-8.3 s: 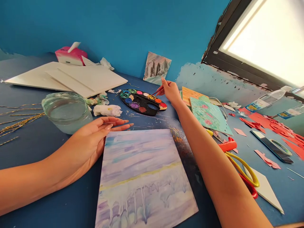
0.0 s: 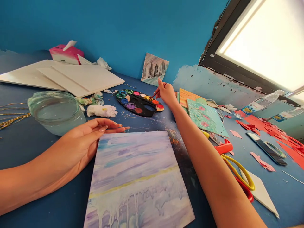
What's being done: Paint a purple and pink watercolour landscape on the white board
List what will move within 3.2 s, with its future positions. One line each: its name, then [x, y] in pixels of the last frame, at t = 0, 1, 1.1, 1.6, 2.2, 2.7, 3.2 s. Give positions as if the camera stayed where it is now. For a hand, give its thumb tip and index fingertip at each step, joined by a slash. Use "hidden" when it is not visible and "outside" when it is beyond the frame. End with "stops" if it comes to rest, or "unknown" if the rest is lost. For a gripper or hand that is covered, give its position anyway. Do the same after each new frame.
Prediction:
red paintbrush: [158, 91] [159, 91] [159, 91] [159, 92] [159, 94] [158, 107] [173, 120]
black watercolour palette: [139, 103] [139, 103] [139, 103] [139, 103] [142, 109] [140, 117] [140, 121]
left hand: [109, 127]/[115, 124] [111, 128]/[116, 124] [110, 129]/[115, 124] [110, 130]/[116, 124] [109, 129]/[115, 125] [110, 130]/[115, 128] [115, 130]/[120, 129]
right hand: [156, 76]/[154, 91] [157, 74]/[155, 94] [156, 74]/[155, 94] [157, 76]/[157, 95] [157, 74]/[156, 95] [147, 86]/[157, 106] [174, 116]/[171, 122]

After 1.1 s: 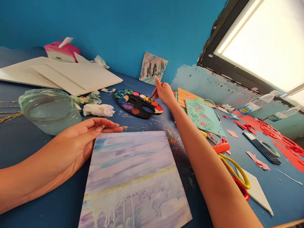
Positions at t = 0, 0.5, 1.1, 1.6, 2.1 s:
red paintbrush: [157, 90] [157, 91] [158, 93] [156, 106] [171, 119]
black watercolour palette: [138, 103] [138, 103] [139, 107] [137, 116] [137, 120]
left hand: [107, 127]/[112, 123] [107, 129]/[113, 123] [106, 128]/[112, 124] [107, 129]/[111, 127] [112, 129]/[117, 128]
right hand: [155, 73]/[153, 93] [155, 74]/[155, 94] [155, 72]/[155, 94] [145, 85]/[155, 105] [172, 115]/[169, 120]

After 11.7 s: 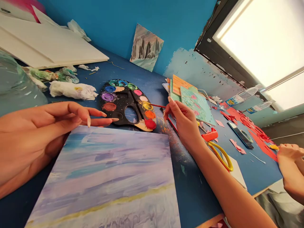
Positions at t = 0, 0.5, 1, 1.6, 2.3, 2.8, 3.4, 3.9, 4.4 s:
right hand: [170, 97]/[165, 116] [165, 100]/[163, 118] [178, 96]/[176, 124] unknown

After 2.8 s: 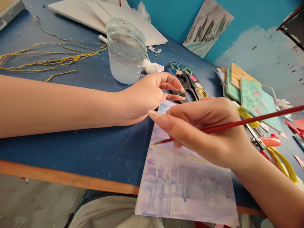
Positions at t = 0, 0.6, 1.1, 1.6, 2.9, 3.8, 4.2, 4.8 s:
red paintbrush: [223, 127] [219, 113] [209, 123] [211, 122] [217, 122] [221, 125] [225, 127] [230, 126]
left hand: [163, 103]/[178, 90] [172, 99]/[178, 91] [168, 99]/[178, 90] [160, 99]/[177, 88] [166, 95]/[177, 89] [167, 98]/[177, 89] [163, 97]/[178, 88] [162, 98]/[178, 89]
right hand: [151, 122]/[190, 150] [150, 102]/[176, 141] [142, 121]/[173, 151] [142, 123]/[169, 151] [155, 119]/[186, 151] [158, 127]/[193, 152] [162, 133]/[190, 154] [167, 133]/[201, 150]

